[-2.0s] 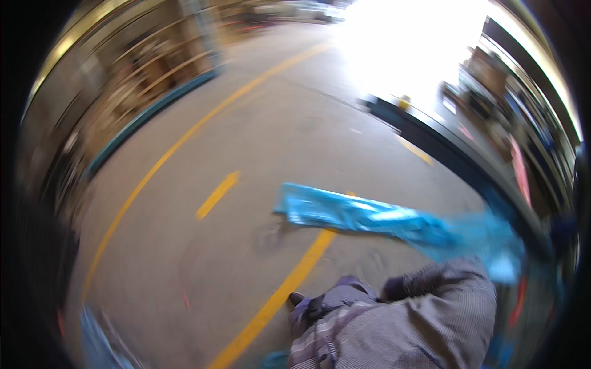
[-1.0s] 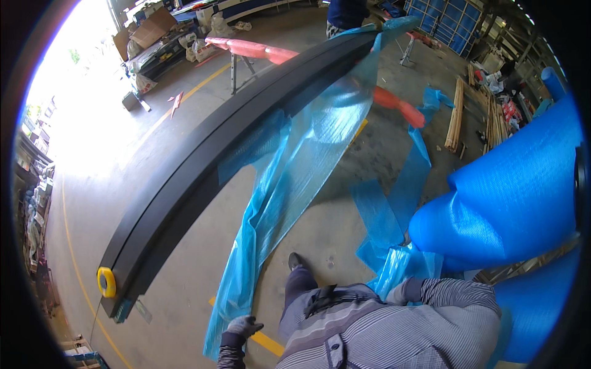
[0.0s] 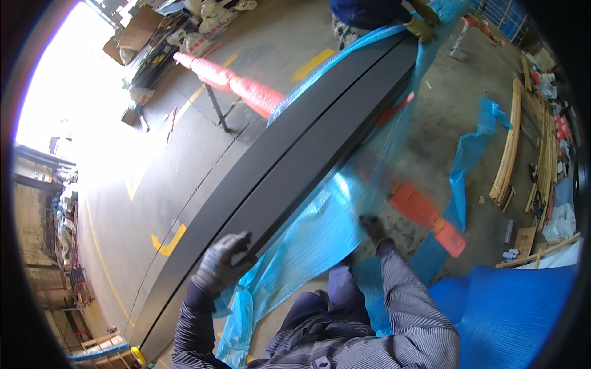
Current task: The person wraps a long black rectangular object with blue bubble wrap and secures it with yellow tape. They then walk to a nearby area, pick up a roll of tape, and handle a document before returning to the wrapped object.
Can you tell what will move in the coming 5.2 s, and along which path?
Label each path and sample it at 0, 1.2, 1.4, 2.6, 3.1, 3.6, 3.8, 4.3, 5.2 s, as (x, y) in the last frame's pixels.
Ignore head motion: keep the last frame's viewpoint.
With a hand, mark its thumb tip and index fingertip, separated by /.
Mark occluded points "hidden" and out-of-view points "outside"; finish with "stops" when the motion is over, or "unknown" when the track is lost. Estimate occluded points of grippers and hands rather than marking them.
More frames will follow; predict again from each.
blue bubble wrap sheet: (369, 148) (351, 74) (355, 75) (366, 77) (359, 86) (371, 78) stops
left hand: (254, 261)/(250, 237) (292, 98)/(297, 82) (294, 96)/(298, 77) (331, 153)/(333, 128) (317, 127)/(321, 114) (329, 141)/(336, 130) (330, 145)/(337, 136) (343, 151)/(336, 142) (353, 147)/(339, 126)
right hand: (359, 218)/(360, 216) (387, 100)/(398, 104) (383, 108)/(399, 106) (358, 103)/(357, 105) (335, 150)/(336, 129) (318, 175)/(315, 154) (325, 181)/(319, 168) (339, 179)/(336, 181) (358, 118)/(378, 122)

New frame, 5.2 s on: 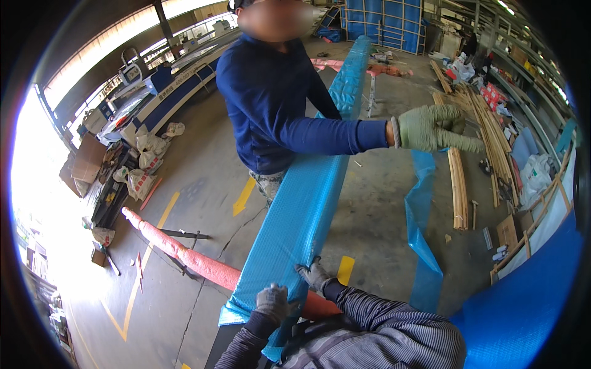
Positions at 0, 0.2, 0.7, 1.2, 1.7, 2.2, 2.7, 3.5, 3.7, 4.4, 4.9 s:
blue bubble wrap sheet: (297, 217) (298, 218) (296, 221) (303, 206) (296, 223) (295, 226) stops
left hand: (297, 307)/(280, 290) (311, 299)/(293, 269) (302, 289)/(295, 270) (299, 288)/(292, 267) (304, 288)/(296, 270) (303, 289)/(296, 270) (298, 291)/(298, 272) stops

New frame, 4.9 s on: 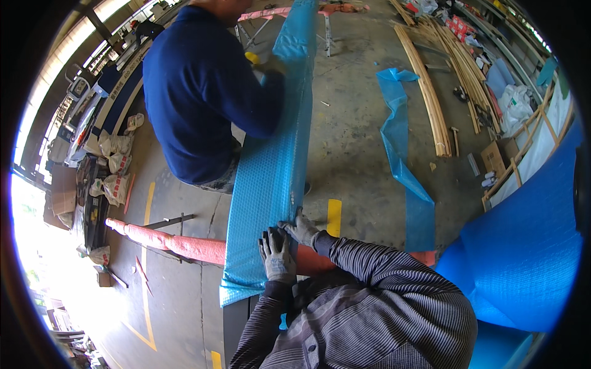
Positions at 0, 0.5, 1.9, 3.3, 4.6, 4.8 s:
blue bubble wrap sheet: (268, 184) (266, 190) (262, 202) (278, 204) (272, 190) (269, 207)
left hand: (288, 253)/(283, 230) (289, 252)/(283, 230) (288, 252)/(285, 231) (326, 341)/(332, 334) outside (217, 332)/(191, 315)
right hand: (280, 224)/(298, 209) (281, 224)/(299, 209) (281, 225)/(295, 211) (309, 183)/(308, 178) (295, 184)/(308, 181) (291, 217)/(297, 207)

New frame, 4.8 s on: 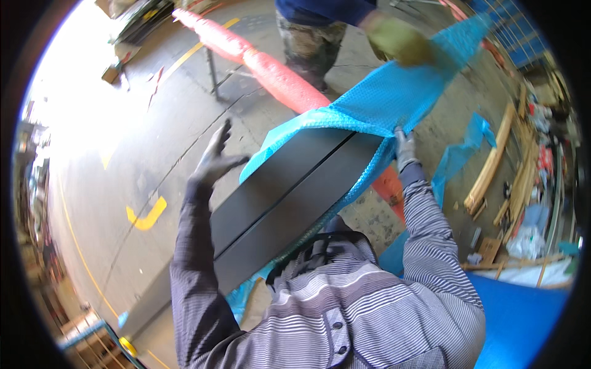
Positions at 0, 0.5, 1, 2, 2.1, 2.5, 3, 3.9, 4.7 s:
blue bubble wrap sheet: (383, 103) (354, 98) (352, 140) (341, 174) (339, 174) (342, 169) (343, 156) (329, 154) (320, 158)
left hand: (247, 161)/(229, 124) (253, 156)/(259, 142) (245, 207)/(252, 187) (274, 212)/(280, 201) (271, 214)/(279, 200) (265, 230)/(275, 211) (269, 257)/(272, 227) (275, 244)/(277, 225) (275, 245)/(280, 230)
right hand: (397, 125)/(399, 124) (321, 218)/(338, 204) (302, 219)/(307, 209) (237, 244)/(247, 231) (234, 257)/(241, 242) (352, 161)/(369, 154) (358, 138)/(384, 147) (365, 134)/(390, 139) (366, 132)/(369, 132)

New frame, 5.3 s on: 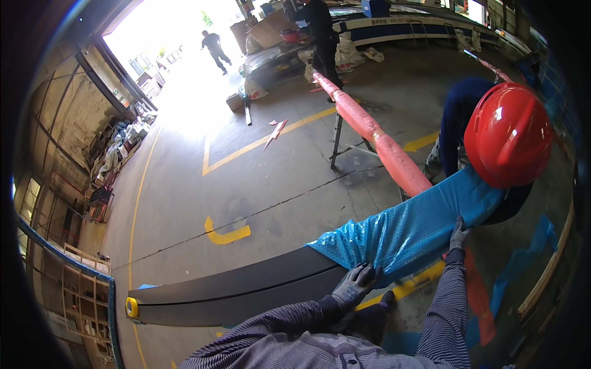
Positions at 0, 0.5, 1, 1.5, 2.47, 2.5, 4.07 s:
yellow tape roll: (132, 307) (132, 307) (132, 307) (132, 307) (132, 306) (133, 306) (477, 270)
blue bubble wrap sheet: (416, 226) (416, 228) (416, 229) (389, 240) (391, 241) (391, 241) (384, 229)
left hand: (364, 290)/(380, 272) (361, 287)/(377, 270) (367, 284)/(379, 262) (311, 250)/(314, 238) (145, 301)/(141, 297) (145, 302)/(141, 297) (284, 239)/(281, 231)
right hand: (459, 219)/(470, 223) (456, 224)/(462, 229) (396, 251)/(420, 263) (410, 248)/(422, 254) (340, 368)/(363, 368) (334, 368)/(356, 368) (409, 293)/(401, 284)

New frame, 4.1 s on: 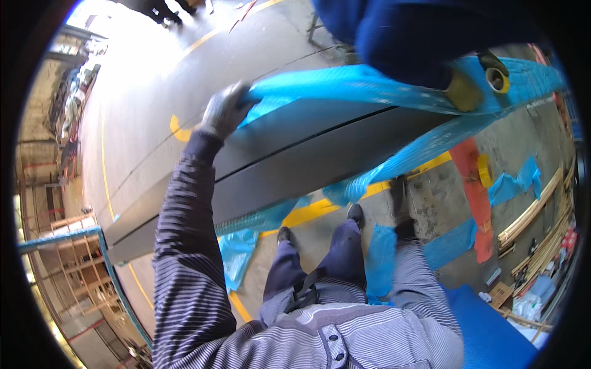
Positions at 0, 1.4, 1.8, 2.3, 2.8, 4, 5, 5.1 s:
blue bubble wrap sheet: (388, 92) hidden hidden (436, 90) (436, 90) hidden hidden hidden
long blue bubble wrap strip: (238, 254) (238, 254) (221, 236) (190, 266) (185, 258) (117, 231) (99, 260) (94, 262)
left hand: (256, 100)/(252, 90) (243, 285)/(243, 291) (218, 285)/(220, 285) (155, 292)/(155, 293) (139, 276)/(139, 276) (103, 240)/(106, 241) (97, 255)/(102, 255) (92, 254)/(97, 255)
right hand: (410, 180)/(401, 168) (262, 313)/(261, 303) (247, 309)/(248, 302) (178, 301)/(186, 294) (137, 258)/(143, 253) (118, 243)/(122, 244) (107, 283)/(108, 276) (103, 287)/(104, 283)

